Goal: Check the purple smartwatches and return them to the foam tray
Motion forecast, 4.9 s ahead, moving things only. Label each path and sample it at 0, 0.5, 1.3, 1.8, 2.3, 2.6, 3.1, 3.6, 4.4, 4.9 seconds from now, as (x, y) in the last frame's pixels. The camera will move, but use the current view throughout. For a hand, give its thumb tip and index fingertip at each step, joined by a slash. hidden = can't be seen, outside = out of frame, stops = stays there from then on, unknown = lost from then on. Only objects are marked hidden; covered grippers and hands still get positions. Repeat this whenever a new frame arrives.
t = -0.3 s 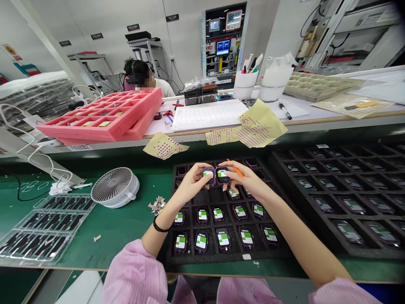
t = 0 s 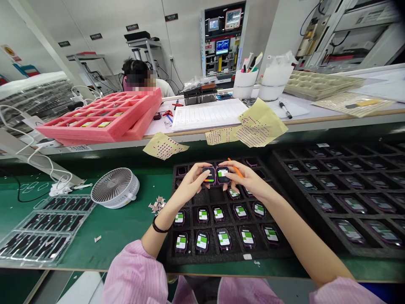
left hand: (212, 171)/(211, 167) (211, 171)/(212, 166) (215, 177)/(211, 164) (210, 171)/(211, 163) (209, 168)/(213, 170) (212, 175)/(213, 166) (212, 170)/(212, 168) (217, 179)/(216, 171) (213, 177)/(214, 167) (215, 174)/(214, 172)

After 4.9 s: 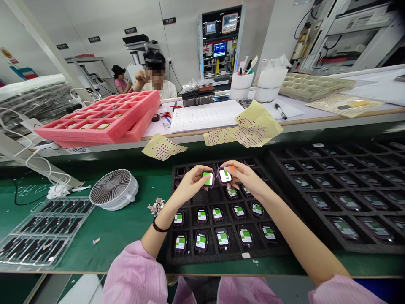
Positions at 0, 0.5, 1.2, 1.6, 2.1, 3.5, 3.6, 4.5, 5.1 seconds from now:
purple smartwatch: (207, 178) (206, 178) (207, 174) (206, 174) (207, 175) (207, 173) (210, 176) (215, 188) (216, 189)
purple smartwatch: (225, 175) (220, 176) (224, 173) (224, 172) (230, 174) (222, 173) (221, 176) (222, 186) (223, 187)
long orange stick tool: (233, 169) (229, 171) (231, 167) (232, 165) hidden (230, 168) (230, 168) (227, 176) (226, 177)
left hand: (213, 174)/(213, 172) (213, 175)/(211, 173) (216, 185)/(212, 170) (214, 183)/(211, 170) (215, 182)/(212, 170) (214, 185)/(211, 165) (216, 186)/(214, 168) (217, 193)/(225, 176) (220, 195)/(227, 179)
right hand: (224, 167)/(221, 169) (220, 180)/(217, 169) (221, 180)/(220, 167) (223, 173)/(221, 166) (223, 169)/(225, 168) (224, 171)/(218, 166) (223, 169)/(216, 168) (223, 191)/(213, 178) (219, 195)/(213, 180)

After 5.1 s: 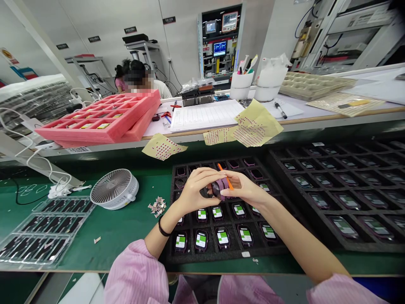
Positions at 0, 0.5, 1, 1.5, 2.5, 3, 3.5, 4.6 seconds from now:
purple smartwatch: (216, 188) (214, 181) (215, 182) (216, 181) (218, 182) (218, 179) (216, 178) (178, 197)
purple smartwatch: (223, 186) (218, 180) (219, 180) (221, 179) (223, 180) hidden hidden (194, 201)
long orange stick tool: (226, 177) (265, 173) (267, 175) (271, 179) (249, 178) (242, 179) (245, 177) (200, 190)
left hand: (220, 195)/(227, 178) (216, 191)/(219, 171) (217, 191)/(220, 171) (218, 190)/(222, 172) (217, 189)/(223, 172) (225, 191)/(219, 166) (223, 188)/(215, 168) (183, 203)/(182, 192)
right hand: (219, 194)/(213, 179) (275, 162)/(249, 177) (267, 169)/(245, 183) (252, 172)/(235, 183) (232, 176)/(236, 183) (221, 180)/(239, 182) (224, 173)/(238, 182) (189, 193)/(200, 192)

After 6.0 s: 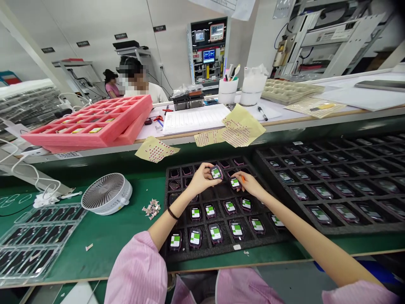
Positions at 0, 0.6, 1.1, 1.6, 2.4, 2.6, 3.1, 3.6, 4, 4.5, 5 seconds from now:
purple smartwatch: (216, 173) (198, 170) (199, 169) (200, 171) (196, 169) (199, 168) (198, 168) (199, 169) (200, 171) stops
purple smartwatch: (235, 182) (210, 169) (214, 172) (214, 172) (214, 170) stops
long orange stick tool: (243, 180) (225, 167) (228, 167) (227, 167) (224, 168) (222, 166) hidden hidden hidden hidden hidden
left hand: (222, 182)/(215, 169) (198, 165)/(200, 164) (204, 169)/(203, 165) (202, 167)/(203, 163) (198, 180)/(201, 158) (204, 179)/(202, 158) (204, 172)/(202, 162) (200, 168)/(202, 162) (199, 166)/(203, 165) (204, 173)/(205, 165) (206, 173)/(205, 165)
right hand: (233, 175)/(231, 178) (211, 173)/(208, 164) (215, 168)/(209, 166) (214, 169)/(209, 165) (213, 178)/(209, 164) (213, 176)/(210, 163) (212, 175)/(212, 162) (214, 168)/(211, 162) stops

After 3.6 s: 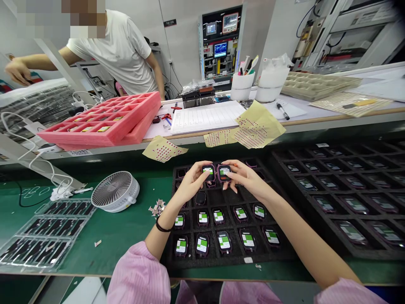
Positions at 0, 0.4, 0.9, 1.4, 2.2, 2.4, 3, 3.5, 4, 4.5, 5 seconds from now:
purple smartwatch: (224, 172) (226, 175) (225, 173) (225, 173) (226, 174) (226, 174) (227, 175) (231, 177) (227, 172) (231, 174) (227, 172)
left hand: (210, 171)/(212, 164) (209, 169)/(213, 167) (214, 177)/(215, 168) (216, 177)/(215, 168) (212, 171)/(214, 169) (214, 174)/(214, 167) (214, 174)/(215, 169) (210, 171)/(216, 171) (216, 182)/(215, 168) (214, 171)/(214, 173) (219, 183)/(216, 172)
right hand: (225, 173)/(222, 166) (226, 170)/(223, 168) (224, 177)/(224, 167) (225, 173)/(223, 166) (225, 175)/(225, 168) (225, 176)/(224, 168) (225, 172)/(224, 169) (226, 169)/(228, 170) (226, 178)/(226, 166) (230, 165)/(227, 167) (226, 178)/(225, 166)

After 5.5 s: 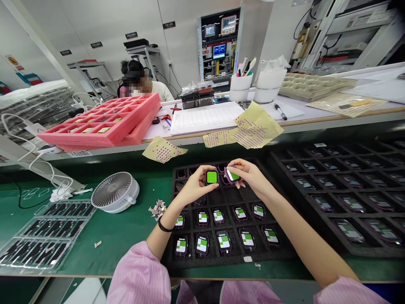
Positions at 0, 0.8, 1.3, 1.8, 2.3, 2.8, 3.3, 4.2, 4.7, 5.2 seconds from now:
purple smartwatch: (212, 177) (210, 175) (208, 173) (217, 182) (215, 185) (219, 188) (219, 190) (219, 184) stops
purple smartwatch: (232, 175) (228, 172) (229, 172) (226, 177) (223, 183) stops
long orange stick tool: hidden hidden hidden (235, 167) (231, 170) (228, 174) (223, 170) (228, 178) (274, 178) (277, 186)
left hand: (219, 185)/(216, 171) (217, 184)/(214, 169) (216, 185)/(212, 167) (221, 190)/(222, 173) (224, 191)/(221, 175) (222, 193)/(227, 176) (226, 194)/(228, 178) (223, 191)/(224, 174) (226, 195)/(224, 174) (227, 195)/(223, 176)
right hand: (227, 167)/(229, 168) (228, 168)/(225, 165) (226, 172)/(226, 165) (220, 176)/(217, 174) (222, 183)/(214, 176) (223, 188)/(216, 178) (222, 193)/(214, 179) (215, 185)/(223, 191) (269, 173)/(251, 182) (262, 179)/(246, 186)

